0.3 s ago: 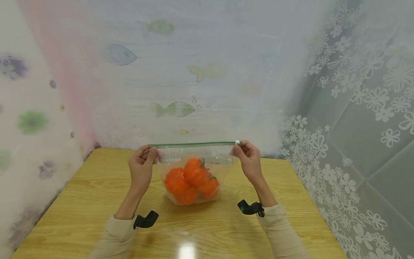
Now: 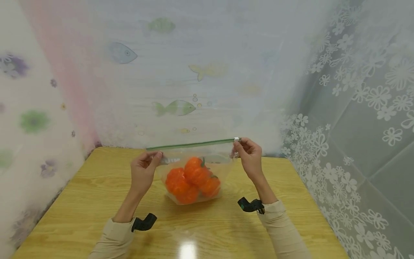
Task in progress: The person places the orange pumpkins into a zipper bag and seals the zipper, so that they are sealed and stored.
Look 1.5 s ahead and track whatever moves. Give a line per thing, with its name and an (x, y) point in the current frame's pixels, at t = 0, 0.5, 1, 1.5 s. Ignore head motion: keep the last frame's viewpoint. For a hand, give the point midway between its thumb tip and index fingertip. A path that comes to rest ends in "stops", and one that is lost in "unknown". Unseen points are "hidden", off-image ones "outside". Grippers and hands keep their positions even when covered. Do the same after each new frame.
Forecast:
clear zipper bag of orange pumpkins: (193, 173) (193, 174) (194, 186) hidden

